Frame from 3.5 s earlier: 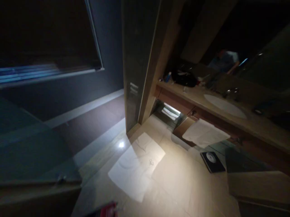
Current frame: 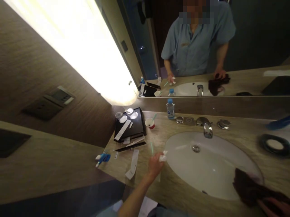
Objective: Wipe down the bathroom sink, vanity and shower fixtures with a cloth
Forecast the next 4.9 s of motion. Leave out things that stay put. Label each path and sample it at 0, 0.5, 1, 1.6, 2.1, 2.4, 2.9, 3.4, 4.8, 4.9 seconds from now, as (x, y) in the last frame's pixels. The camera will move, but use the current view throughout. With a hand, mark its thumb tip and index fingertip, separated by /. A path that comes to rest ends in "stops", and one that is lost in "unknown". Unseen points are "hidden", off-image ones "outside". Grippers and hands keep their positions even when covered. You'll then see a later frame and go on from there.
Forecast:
dark brown cleaning cloth: hidden (159, 136) (160, 117) (213, 135) (233, 135) (287, 187) outside stops
bunch of white wrappers, tissue and green toothbrush: (160, 158) (142, 131) (135, 118) hidden hidden hidden outside outside outside outside
red paper cup with green toothbrush: (150, 123) (149, 124) (144, 111) (150, 111) (155, 111) stops
dark blue toiletry tube: (279, 124) (279, 124) (279, 124) (279, 124) (279, 124) (279, 124) (279, 124) (279, 124) outside outside
left hand: (161, 160)/(164, 155) (149, 128)/(150, 127) (144, 114)/(145, 116) unknown

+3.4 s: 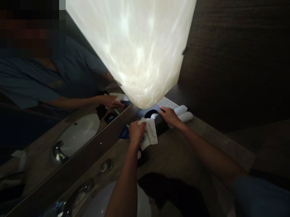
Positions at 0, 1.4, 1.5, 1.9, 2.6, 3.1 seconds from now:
dark brown cleaning cloth: (171, 194) (171, 194) (171, 194) (171, 194) (171, 194) (169, 169)
bunch of white wrappers, tissue and green toothbrush: (140, 130) (127, 143) (127, 143) (132, 140) (110, 168) (134, 171)
dark blue toiletry tube: (125, 133) (131, 136) (130, 136) (132, 135) stops
left hand: (145, 122)/(144, 122) (127, 140)/(129, 136) (127, 140)/(130, 136) (132, 133)/(133, 131) (116, 159)/(119, 159) (132, 166)/(133, 164)
right hand: (159, 111)/(157, 109) (158, 131)/(151, 122) (157, 132)/(148, 122) (157, 129)/(149, 120) (173, 178)/(164, 164) (161, 162)/(162, 147)

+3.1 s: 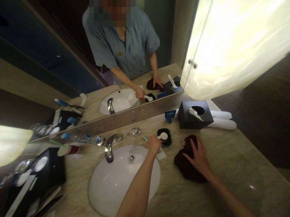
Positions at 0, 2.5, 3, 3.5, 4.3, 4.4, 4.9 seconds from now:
dark brown cleaning cloth: (189, 160) (158, 158) (158, 158) (132, 137) (114, 155) (93, 174) (112, 182)
bunch of white wrappers, tissue and green toothbrush: (157, 145) (162, 133) (162, 138) (131, 173) outside outside outside
dark blue toiletry tube: (170, 116) (155, 112) (156, 115) stops
black soap dish with white soap: (164, 137) (168, 127) (172, 123) stops
left hand: (157, 140)/(157, 139) (162, 131)/(162, 130) (160, 132)/(161, 133) unknown
right hand: (185, 151)/(192, 139) (156, 110)/(157, 110) (166, 125)/(164, 120) (134, 138)/(132, 131) (112, 166)/(109, 159) (99, 183)/(94, 178) (113, 185)/(109, 177)

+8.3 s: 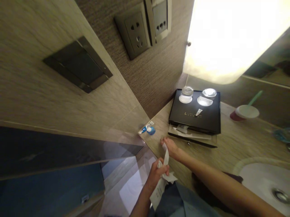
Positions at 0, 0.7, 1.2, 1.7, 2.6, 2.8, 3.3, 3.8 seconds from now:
bunch of white wrappers, tissue and green toothbrush: (163, 178) (180, 189) (194, 198) outside outside (224, 214) (219, 193) (178, 185)
long white paper wrapper: (166, 156) (183, 166) (196, 174) (205, 186) (221, 188) (213, 178) (213, 166) (170, 156)
mini white toothpaste tube: hidden hidden hidden outside outside (238, 210) (229, 187) (225, 132)
right hand: (164, 145)/(162, 142) (178, 150)/(175, 147) (201, 200)/(199, 198) outside (251, 216)/outside (248, 209)/(236, 208) (236, 180)/(224, 173) (227, 127)/(225, 127)

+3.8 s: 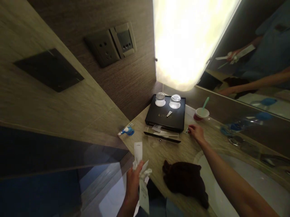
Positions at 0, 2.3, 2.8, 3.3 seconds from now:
dark brown cleaning cloth: (186, 180) (164, 163) (178, 187) (190, 197)
bunch of white wrappers, tissue and green toothbrush: (142, 175) (135, 181) (148, 149) (159, 151)
black amenity box drawer: (162, 135) (162, 135) (162, 135) (160, 144)
left hand: (144, 161)/(145, 163) (139, 182)/(138, 186) (153, 149)/(154, 147) (159, 157)/(159, 158)
right hand: (189, 126)/(189, 126) (156, 170)/(154, 159) (177, 189)/(173, 177) (191, 189)/(192, 179)

